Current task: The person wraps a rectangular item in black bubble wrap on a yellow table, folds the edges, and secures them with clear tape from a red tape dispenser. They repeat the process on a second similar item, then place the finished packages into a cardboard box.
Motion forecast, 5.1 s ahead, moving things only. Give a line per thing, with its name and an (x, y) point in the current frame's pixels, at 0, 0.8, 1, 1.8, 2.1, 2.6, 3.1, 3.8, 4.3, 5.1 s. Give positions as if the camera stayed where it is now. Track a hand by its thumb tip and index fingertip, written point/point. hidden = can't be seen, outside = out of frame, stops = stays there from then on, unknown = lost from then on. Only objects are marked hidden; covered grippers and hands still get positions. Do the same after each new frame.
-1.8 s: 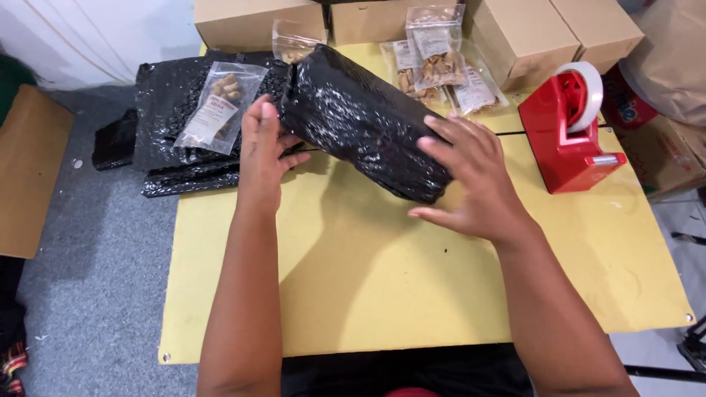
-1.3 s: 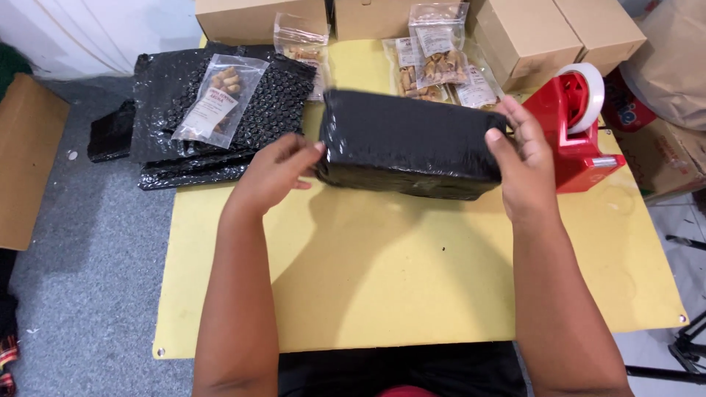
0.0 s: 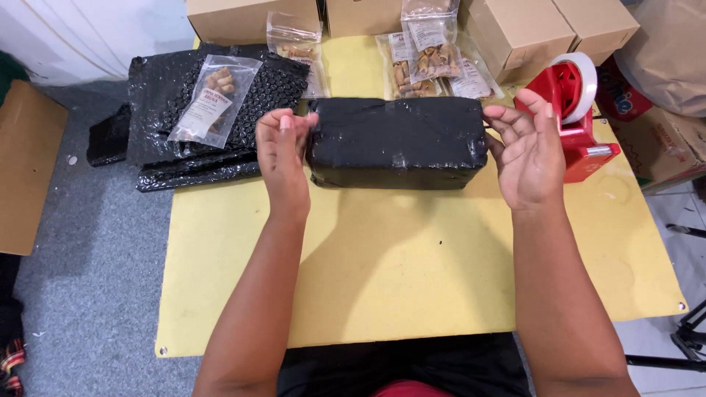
black bubble-wrapped box: (396, 141) (400, 120) (403, 113) (399, 145) (403, 145) (399, 144) (397, 150) (398, 135) (399, 112) outside
left hand: (285, 122)/(291, 114) (302, 126)/(302, 116) (326, 136)/(312, 113) (369, 145)/(375, 130) (348, 160)/(320, 117) (355, 181)/(311, 129) (352, 168)/(305, 126) (344, 163)/(297, 116) (329, 151)/(295, 114) outside
right hand: (550, 108)/(521, 94) (515, 116)/(510, 102) (496, 125)/(496, 112) (455, 139)/(443, 119) (453, 136)/(495, 98) (478, 132)/(491, 103) (493, 123)/(490, 106) (454, 159)/(496, 83) (451, 152)/(481, 93) outside

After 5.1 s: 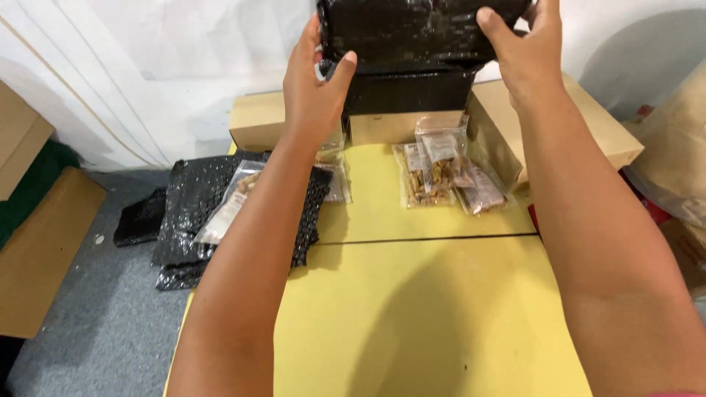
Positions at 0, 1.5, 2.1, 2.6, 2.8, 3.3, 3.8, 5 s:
black bubble-wrapped box: (419, 30) (414, 52) stops
left hand: (348, 56)/(314, 17) (341, 99)/(334, 83) (342, 104)/(327, 86) (365, 176)/(358, 157) (396, 255)/(390, 217) (404, 284)/(390, 248) (478, 239)/(465, 197) (377, 287)/(376, 253)
right hand: (486, 14)/outside (460, 95)/(493, 62) (457, 102)/(494, 66) (464, 172)/(473, 141) (454, 231)/(446, 206) (440, 278)/(436, 252) (519, 189)/(527, 172) (404, 274)/(393, 248)

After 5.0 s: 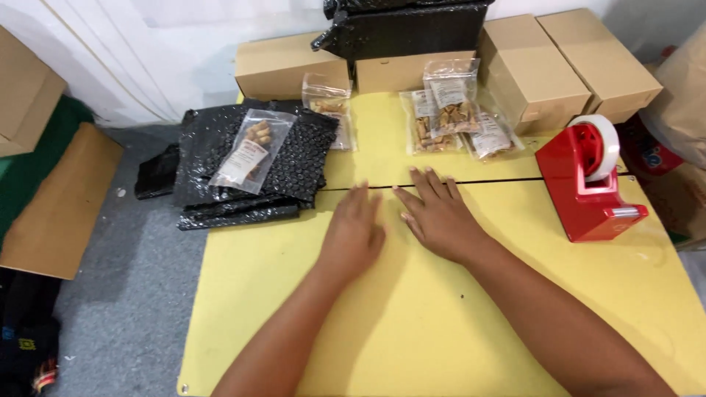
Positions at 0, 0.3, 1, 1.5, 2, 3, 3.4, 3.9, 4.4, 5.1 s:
black bubble-wrapped box: (408, 4) (408, 4) (408, 4) (419, 23) (409, 155) (411, 28) stops
black bubble-wrapped box: (406, 33) (406, 33) (406, 33) (412, 102) (390, 205) (390, 205) (394, 197) (394, 151) (408, 133) (386, 110)
left hand: (380, 226)/(380, 195) (392, 238)/(388, 207) outside (343, 86)/(305, 38) (328, 201)/(297, 150) (367, 168)/(358, 139) (363, 178)/(354, 161) (366, 143)/(361, 149) (396, 157)/(351, 95) (377, 114)/(358, 96)
right hand: (406, 215)/(396, 191) (402, 216)/(397, 194) outside (499, 72)/(528, 31) (516, 148)/(509, 141) (468, 120)/(483, 117) (480, 133)/(480, 131) (422, 153)/(426, 109) (436, 127)/(421, 119) (429, 133)/(448, 71)

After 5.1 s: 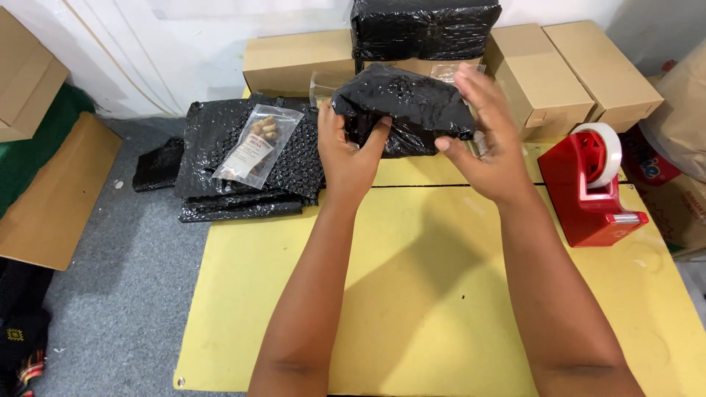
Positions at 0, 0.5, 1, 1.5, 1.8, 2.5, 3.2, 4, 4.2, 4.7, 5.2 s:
black bubble-wrapped box: (404, 110) (426, 147) (439, 127) (396, 135) (391, 154) (396, 144) (417, 152) (416, 157) (415, 157) (396, 165) (394, 160)
left hand: (386, 116)/(369, 98) (397, 119)/(363, 80) (380, 125)/(388, 98) (374, 191)/(379, 169) (381, 218)/(367, 190) (374, 212)/(348, 176) (387, 173)/(360, 138) (393, 221)/(392, 221) (392, 218)/(385, 220) (384, 235)/(381, 218) (384, 235)/(376, 227)
right hand: (437, 136)/(458, 77) (487, 114)/(483, 95) (459, 112)/(468, 112) (428, 178)/(428, 165) (432, 216)/(431, 182) (416, 202)/(419, 159) (401, 219)/(406, 194) (438, 220)/(436, 214) (426, 225)/(429, 224) (430, 230)/(434, 221) (423, 218)/(431, 214)

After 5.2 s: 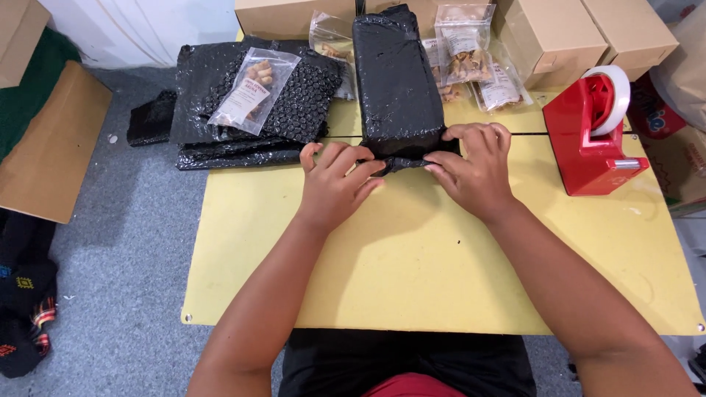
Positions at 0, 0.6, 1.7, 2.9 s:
left hand: (385, 176)/(377, 168) (374, 164)/(361, 161) (390, 154)/(379, 152) (404, 148)/(399, 126)
right hand: (425, 160)/(432, 156) (428, 156)/(441, 154) (407, 155)/(419, 148) (411, 145)/(423, 144)

